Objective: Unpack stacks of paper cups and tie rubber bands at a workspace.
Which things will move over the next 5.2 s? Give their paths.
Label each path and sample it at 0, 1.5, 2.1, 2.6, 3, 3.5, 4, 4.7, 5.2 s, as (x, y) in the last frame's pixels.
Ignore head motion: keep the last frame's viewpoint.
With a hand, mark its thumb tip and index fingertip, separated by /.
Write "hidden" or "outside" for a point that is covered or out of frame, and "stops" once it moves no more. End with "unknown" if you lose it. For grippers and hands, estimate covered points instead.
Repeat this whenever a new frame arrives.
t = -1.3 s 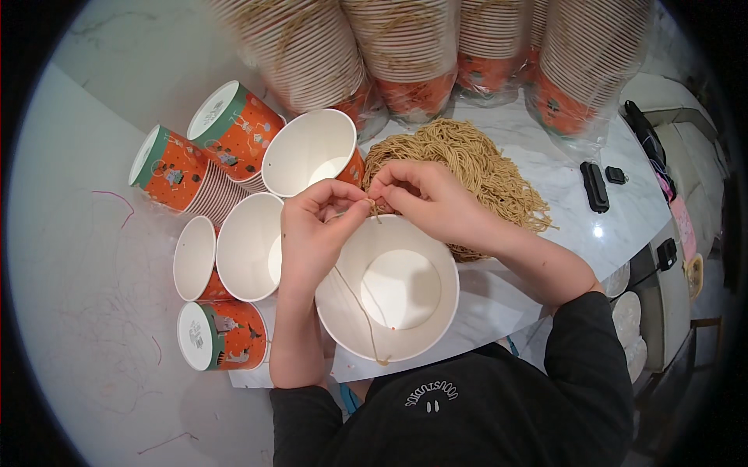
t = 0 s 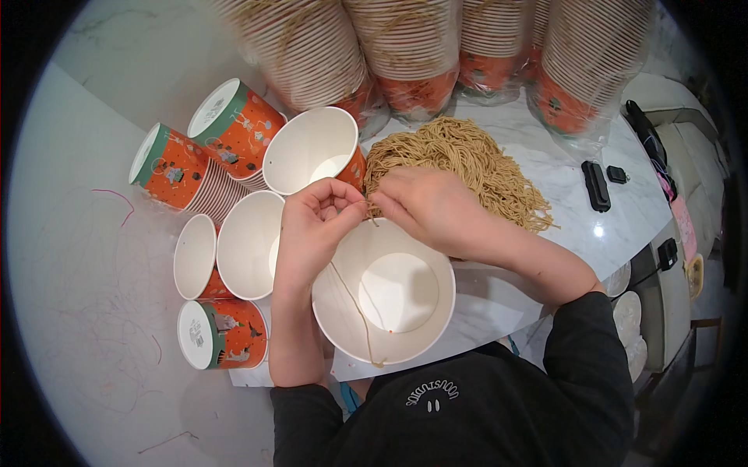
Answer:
orange paper cup: (383, 291) (386, 284) (388, 282) (387, 283) (391, 286) (392, 287) (391, 288) (387, 283) (344, 286)
tan string: (354, 301) (355, 298) (358, 299) (357, 298) (356, 294) (353, 293) (347, 295) (309, 257) (258, 303)
left hand: (363, 206)/(360, 200) (361, 195)/(359, 186) (362, 196)/(356, 190) (356, 210)/(359, 205) (363, 203)/(364, 205) (355, 211)/(353, 210) (350, 214)/(344, 207) (278, 257)/(239, 254) (204, 331)/(188, 322)
right hand: (379, 208)/(390, 197) (370, 191)/(373, 193) (374, 201)/(378, 199) (372, 199)/(371, 201) (373, 207)/(375, 202) (385, 224)/(389, 213) (384, 228)/(389, 216) (384, 225)/(381, 216) (386, 250)/(394, 245)

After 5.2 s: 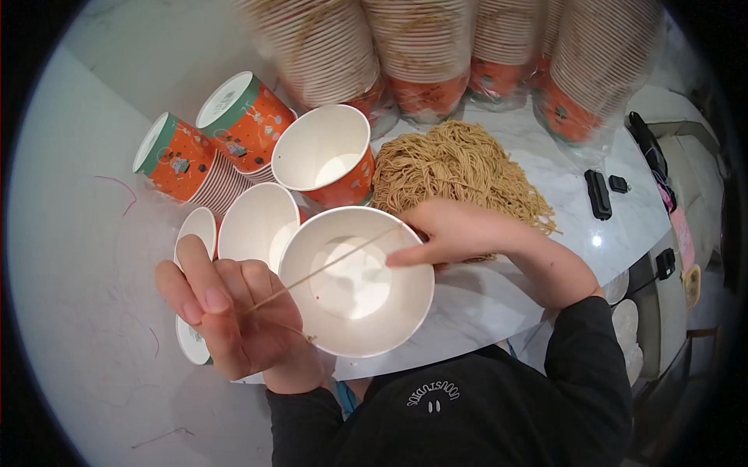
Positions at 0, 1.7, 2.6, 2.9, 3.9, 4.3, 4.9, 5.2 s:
orange paper cup: (356, 281) (210, 332) stops
orange paper cup: (259, 224) (259, 224) (259, 224) (259, 224) (259, 224) (267, 249) (308, 281) (316, 279)
tan string: hidden hidden (458, 180) (461, 180) (397, 265) (377, 275) (351, 288) (352, 290)
left hand: (216, 322)/(198, 312) (254, 382)/(214, 369) (458, 205)/(449, 165) (468, 217)/(452, 184) (386, 282)/(376, 278) (257, 305)/(258, 274) (336, 320)/(330, 282) (343, 319)/(337, 275)
right hand: (396, 248)/(403, 244) (292, 330)/(259, 309) (463, 189)/(467, 185) (469, 175)/(463, 170) (408, 269)/(407, 257) (383, 280)/(374, 278) (369, 291)/(357, 282) (373, 292)/(365, 284)

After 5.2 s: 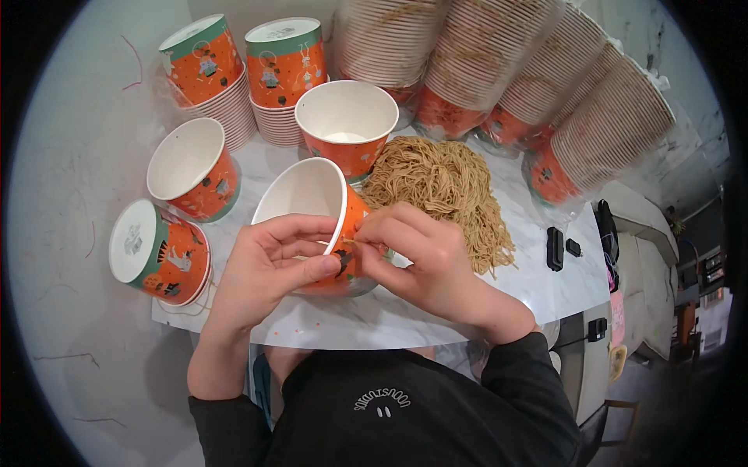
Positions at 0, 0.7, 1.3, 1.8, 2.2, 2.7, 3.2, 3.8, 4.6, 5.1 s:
orange paper cup: (311, 222) (311, 253) (330, 234) (364, 291) (383, 302) (384, 300) (387, 298) (388, 299) (395, 287) (394, 298)
tan string: (351, 241) (365, 241) (394, 198) (382, 204) (366, 213) (363, 196) (406, 190) (398, 198) (401, 198) (398, 206)
left hand: (334, 266)/(337, 223) (354, 249)/(362, 230) (371, 220)/(369, 208) (375, 198)/(365, 195) (356, 197)/(362, 203) (352, 190)/(346, 173) (392, 183)/(400, 174) (386, 197)/(392, 182) (389, 173)/(402, 164) (394, 192)/(404, 201)
right hand: (368, 249)/(368, 237) (377, 246)/(381, 235) (405, 197)/(401, 192) (386, 212)/(383, 191) (378, 216)/(378, 209) (390, 221)/(388, 209) (404, 201)/(401, 200) (401, 204)/(408, 193) (399, 207)/(413, 206) (407, 221)/(411, 215)

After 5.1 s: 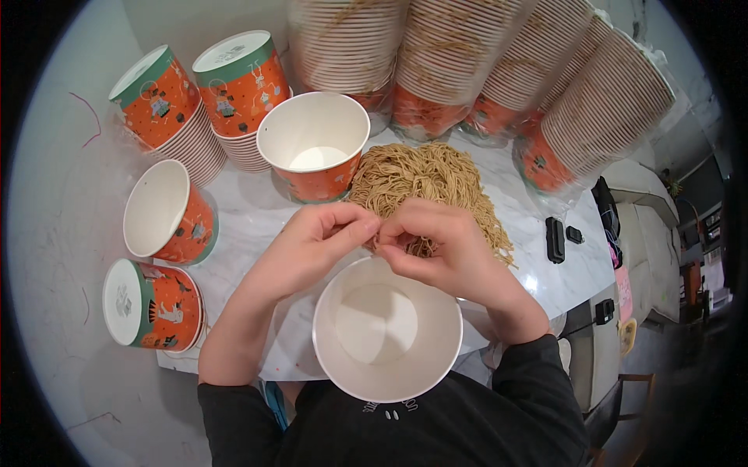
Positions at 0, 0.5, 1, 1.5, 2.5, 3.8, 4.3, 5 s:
orange paper cup: (387, 328) (385, 330) (385, 333) (386, 335) (381, 331) (375, 305) stops
tan string: (378, 237) (380, 253) (378, 259) (371, 256) (375, 252) (374, 216) (369, 216) (368, 223)
left hand: (371, 223)/(385, 228) (373, 247)/(369, 251) (373, 260)/(372, 253) (368, 254)/(368, 243) (365, 247)/(364, 242) (366, 211)/(362, 207) (360, 212)/(356, 208) (361, 229)/(357, 229)
right hand: (389, 254)/(392, 247) (397, 267)/(397, 256) (398, 268)/(398, 256) (385, 271)/(390, 255) (390, 266)/(393, 253) (380, 204)/(378, 204) (375, 218)/(372, 212) (376, 224)/(373, 221)

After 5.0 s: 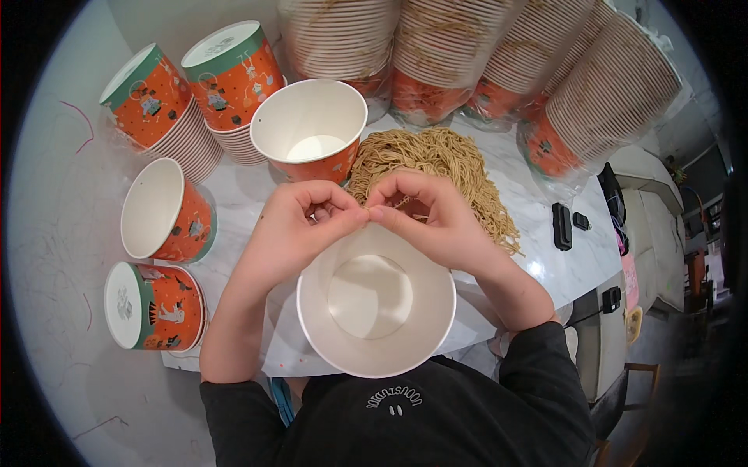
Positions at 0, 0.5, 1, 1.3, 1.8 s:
tan string: (367, 214) (361, 216) (352, 215) (345, 219) (342, 219)
left hand: (360, 220)/(356, 220) (350, 217)/(351, 218) (345, 215)/(343, 215) (336, 216)/(332, 215) (332, 214)/(329, 208)
right hand: (375, 214)/(373, 211) (372, 216)/(372, 212) (368, 222)/(371, 215) (362, 237)/(366, 224) (360, 239)/(366, 231)

